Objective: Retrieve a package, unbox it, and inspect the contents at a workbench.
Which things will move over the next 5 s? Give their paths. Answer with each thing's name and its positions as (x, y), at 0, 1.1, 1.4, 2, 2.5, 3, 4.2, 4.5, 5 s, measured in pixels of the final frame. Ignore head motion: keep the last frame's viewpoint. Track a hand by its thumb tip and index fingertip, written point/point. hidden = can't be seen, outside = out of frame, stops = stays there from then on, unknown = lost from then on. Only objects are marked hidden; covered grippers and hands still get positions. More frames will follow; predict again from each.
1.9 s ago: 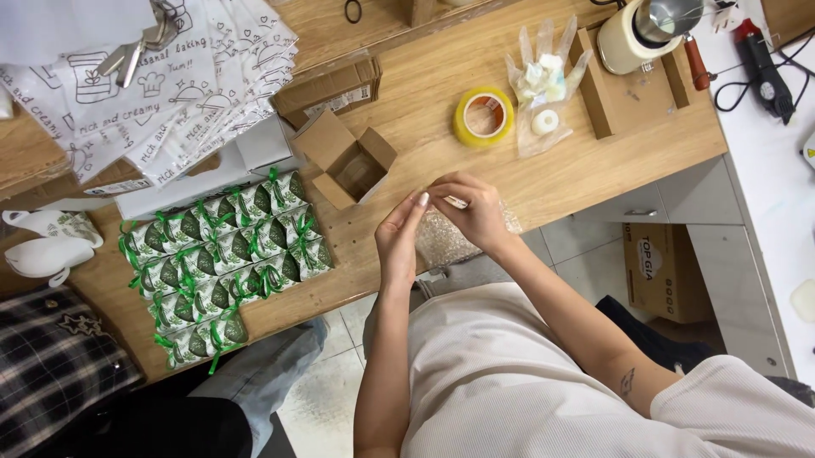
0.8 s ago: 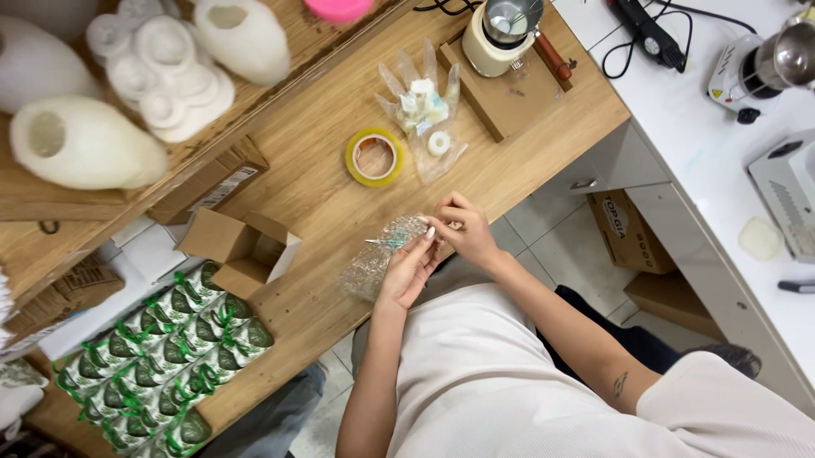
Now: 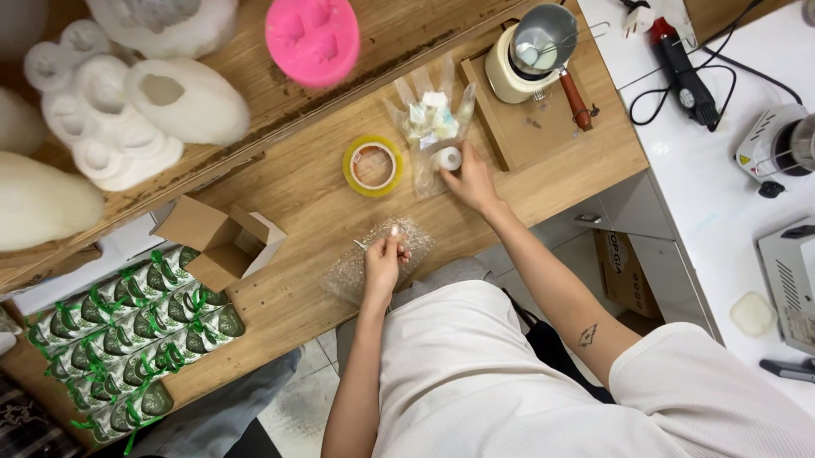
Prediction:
small white tape roll: (448, 159) hidden hidden hidden hidden hidden hidden hidden (480, 197)
clear plastic glove filled with scraps: (432, 121) (430, 119) (428, 142) (415, 156) (419, 152) (419, 171) (427, 174) (433, 148) (441, 157)
left hand: (395, 234)/(409, 238) (412, 210)/(417, 207) (425, 188)/(431, 180) (418, 179)/(413, 175) (416, 181)/(412, 161) (417, 171)/(399, 159) (411, 188)/(398, 175) (403, 182)/(416, 184) (432, 208)/(422, 206)
right hand: (441, 169)/(456, 150) (443, 180)/(444, 173) (444, 178)/(447, 172) (435, 186)/(433, 176) (440, 165)/(445, 164) (439, 162)/(444, 165) (459, 145)/(464, 147) (427, 199)/(420, 177) (481, 210)/(476, 189)

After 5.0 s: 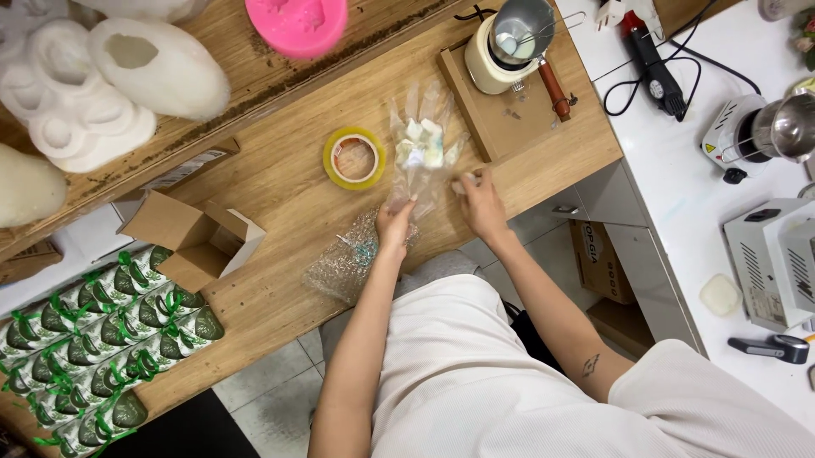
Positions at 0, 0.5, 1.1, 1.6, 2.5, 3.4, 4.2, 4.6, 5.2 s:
small teal scissors: (360, 249) (360, 249) (360, 249) (354, 258) (327, 258) (259, 286) stops
small white tape roll: (461, 186) (419, 170) stops
clear plastic glove filled with scraps: (422, 146) (407, 125) stops
bubble wrap sheet: (349, 258) (349, 258) (356, 263) (362, 272) (169, 410) (160, 345) (144, 357) (202, 332) (192, 297)
left hand: (414, 199)/(403, 198) (397, 217)/(397, 215) (334, 280)/(307, 290) (357, 288)/(339, 287) (173, 408)/(186, 370) (173, 347)/(191, 322) (194, 338)/(211, 321) (197, 329)/(207, 304) (204, 307)/(168, 288)
right hand: (462, 199)/(457, 178) (422, 187)/(404, 172) (421, 185)/(415, 151) (344, 241)/(345, 228) (345, 257)/(337, 238) (228, 322)/(226, 295) (178, 351)/(185, 299) (244, 311)/(237, 304) (223, 292)/(226, 257)

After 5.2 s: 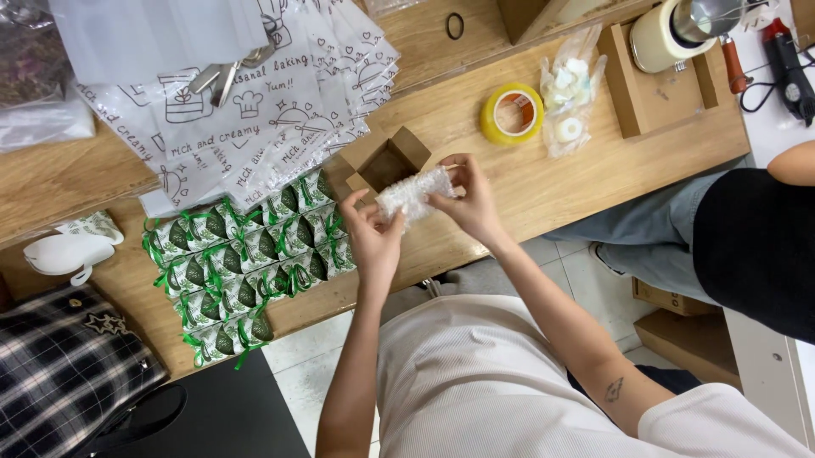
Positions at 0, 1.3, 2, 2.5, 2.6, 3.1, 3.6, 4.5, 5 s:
bubble wrap sheet: (415, 195) (386, 174) hidden hidden hidden hidden hidden hidden hidden
small white cardboard box with brown interior: (385, 164) (387, 174) (391, 175) (388, 172) (386, 173) (381, 175) (381, 173) (379, 182) (261, 120)
left hand: (405, 213)/(373, 192) (381, 194)/(350, 187) (404, 201)/(385, 167) (384, 206)/(400, 177) (378, 210)/(400, 179) (379, 213)/(377, 205) (374, 208)/(373, 193) (366, 226)/(354, 205) (329, 309)/(314, 296)
right hand: (427, 201)/(438, 167) (413, 153)/(424, 118) (412, 193)/(401, 169) (389, 124)/(382, 107) (388, 134)/(378, 116) (399, 195)/(389, 176) (403, 200)/(390, 182) (399, 202)/(372, 148) (278, 129)/(277, 65)

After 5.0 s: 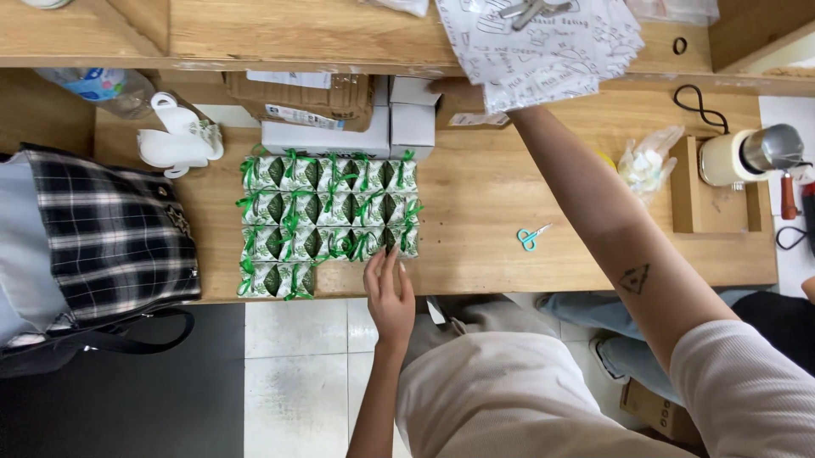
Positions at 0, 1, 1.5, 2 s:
left hand: (402, 268)/(396, 250) (396, 296)/(386, 276) (401, 412)/(373, 381) unknown
right hand: (430, 99)/(446, 54) (424, 90)/(441, 48) (427, 173)/(424, 129) (325, 292)/(291, 276)

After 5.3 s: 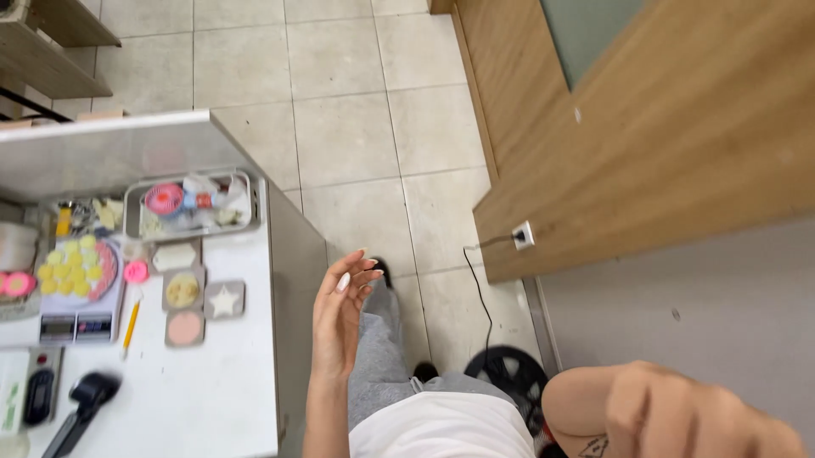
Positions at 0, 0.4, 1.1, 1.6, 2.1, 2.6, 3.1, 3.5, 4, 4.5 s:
left hand: (344, 280)/(360, 251) (255, 1)/outside outside outside outside outside outside outside outside outside
right hand: (754, 411)/(723, 435) outside outside outside outside outside outside outside outside outside

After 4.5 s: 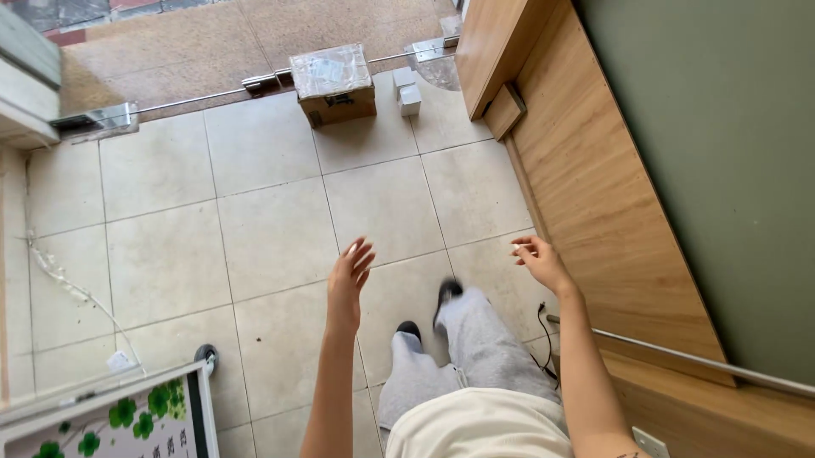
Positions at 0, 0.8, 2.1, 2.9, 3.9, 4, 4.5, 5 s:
white taped package: (410, 100) (410, 100) (408, 98) (372, 47) (287, 125) (266, 145) (200, 305) outside
left hand: (350, 255)/(362, 241) (391, 143)/(395, 143) (420, 107)/(411, 110) (399, 60)/(357, 62) (303, 116)/(289, 190) (279, 136)/(268, 220) (209, 296)/(242, 358) outside
right hand: (517, 249)/(512, 246) (463, 118)/(462, 119) (405, 108)/(429, 97) (379, 56)/(386, 52) (291, 119)/(244, 123) (264, 145)/(224, 160) (196, 313)/(170, 354) outside

